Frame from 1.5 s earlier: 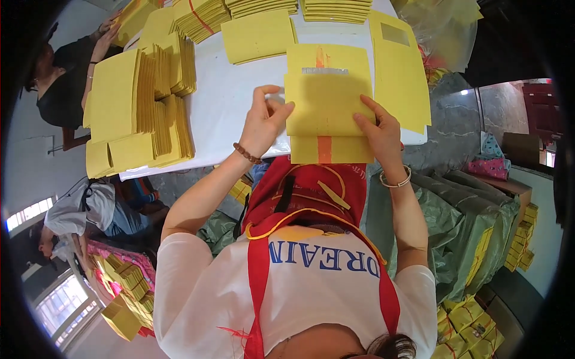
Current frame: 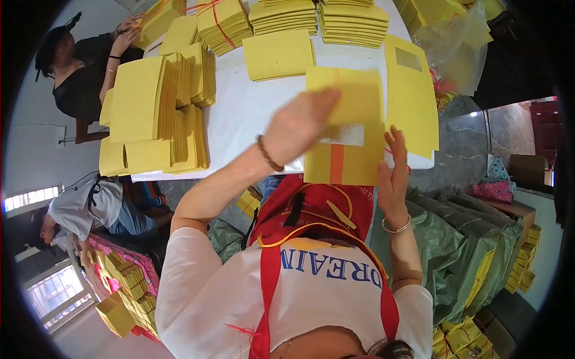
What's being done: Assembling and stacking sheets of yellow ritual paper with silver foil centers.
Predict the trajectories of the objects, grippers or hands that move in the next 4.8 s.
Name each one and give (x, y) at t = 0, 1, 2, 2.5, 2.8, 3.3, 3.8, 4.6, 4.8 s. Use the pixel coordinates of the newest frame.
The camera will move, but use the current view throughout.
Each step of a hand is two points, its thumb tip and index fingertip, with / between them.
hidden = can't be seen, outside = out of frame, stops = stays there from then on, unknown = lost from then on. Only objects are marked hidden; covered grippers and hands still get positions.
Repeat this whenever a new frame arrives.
yellow foil paper bundle: (344, 94) (287, 53) (281, 53) stops
yellow foil paper bundle: (343, 148) (343, 148) (347, 128) (347, 124) (347, 123) (347, 121) (344, 145) (342, 137) (343, 136)
left hand: (314, 118)/(334, 92) (290, 71)/(292, 55) (321, 165)/(324, 160) (321, 158)/(319, 158) (320, 156)/(319, 159) (311, 149)/(325, 132) (310, 170)/(319, 157) (316, 143)/(303, 106) (317, 142)/(303, 106)
right hand: (381, 161)/(390, 135) (360, 163)/(361, 150) (390, 148)/(366, 147) (398, 146)/(367, 147) (403, 149)/(370, 141) (371, 153)/(371, 141) (367, 178)/(365, 167) (373, 150)/(373, 146) (372, 149)/(373, 145)

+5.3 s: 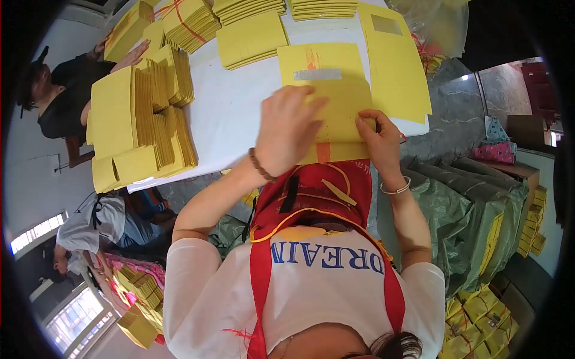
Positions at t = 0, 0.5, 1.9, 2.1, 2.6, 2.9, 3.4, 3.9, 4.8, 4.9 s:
yellow foil paper bundle: (331, 111) (330, 113) (256, 38) (253, 38) (248, 37) stops
left hand: (315, 121)/(315, 91) (337, 137)/(342, 109) (255, 57)/(263, 36) (253, 63)/(261, 37) (280, 78)/(284, 59) (315, 163)/(321, 142) (312, 159)/(320, 146) (310, 140)/(308, 138) (304, 133)/(312, 100) (298, 121)/(307, 102)
right hand: (359, 120)/(360, 115) (357, 136)/(365, 121) (355, 137)/(353, 127) (355, 137)/(352, 126) (353, 138)/(352, 124) (354, 135)/(351, 121) (368, 122)/(352, 119) (382, 120)/(356, 115) (355, 133)/(373, 100) (357, 133)/(382, 97)

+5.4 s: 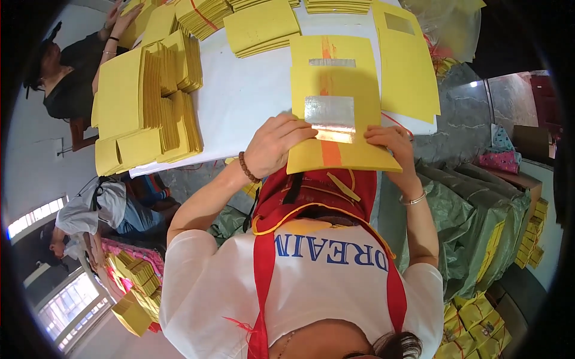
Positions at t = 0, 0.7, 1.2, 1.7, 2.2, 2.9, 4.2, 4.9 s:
yellow foil paper bundle: (336, 117) (334, 98) (335, 97) (335, 96) (337, 96) (279, 12) (262, 24) (260, 24)
left hand: (303, 143)/(314, 130) (302, 102)/(301, 96) (301, 100)/(295, 85) (350, 120)/(353, 89) (345, 129)/(351, 95) (271, 43)/(283, 12) (263, 49)/(272, 23) (326, 140)/(323, 130)
right hand: (370, 150)/(371, 139) (362, 111)/(367, 92) (362, 107)/(367, 90) (360, 107)/(366, 88) (347, 145)/(358, 119) (369, 131)/(369, 111) (360, 126)/(360, 113) (381, 114)/(366, 107)

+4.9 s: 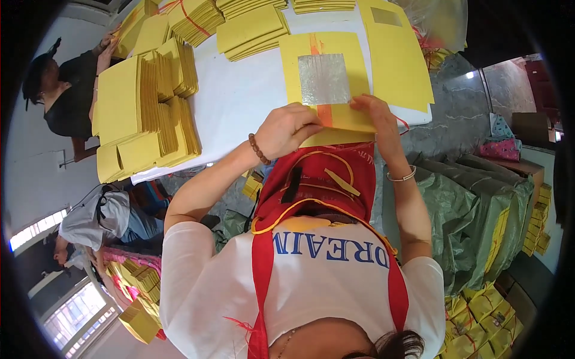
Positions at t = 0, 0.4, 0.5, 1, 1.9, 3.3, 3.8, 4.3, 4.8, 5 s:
yellow foil paper bundle: (326, 83) (325, 81) (325, 80) (325, 80) (328, 105) (325, 88) (326, 90) (260, 9) (252, 25) (251, 26)
left hand: (319, 134)/(316, 125) (313, 124)/(312, 123) (312, 122)/(311, 123) (311, 119)/(310, 123) (297, 136)/(312, 123) (339, 135)/(344, 95) (335, 116)/(348, 90) (256, 29)/(265, 2) (262, 43)/(263, 26) (265, 42)/(261, 26)
right hand: (371, 104)/(357, 99) (381, 99)/(357, 97) (380, 99)/(357, 97) (369, 109)/(358, 99) (360, 136)/(357, 123) (350, 105)/(359, 83) (350, 132)/(358, 102) (347, 139)/(345, 119) stops

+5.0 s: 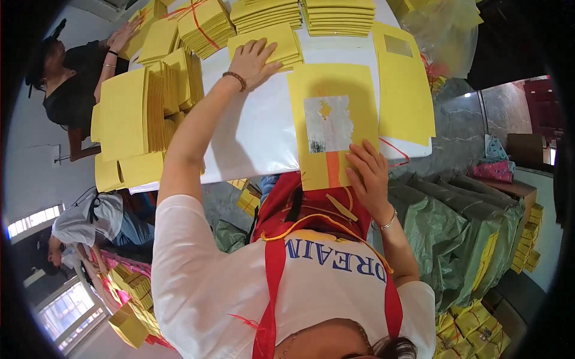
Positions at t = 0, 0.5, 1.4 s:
left hand: (277, 63)/(273, 44) (303, 64)/(304, 56) (282, 51)/(300, 51)
right hand: (351, 170)/(351, 155) (379, 133)/(377, 117) (373, 121)/(373, 104)

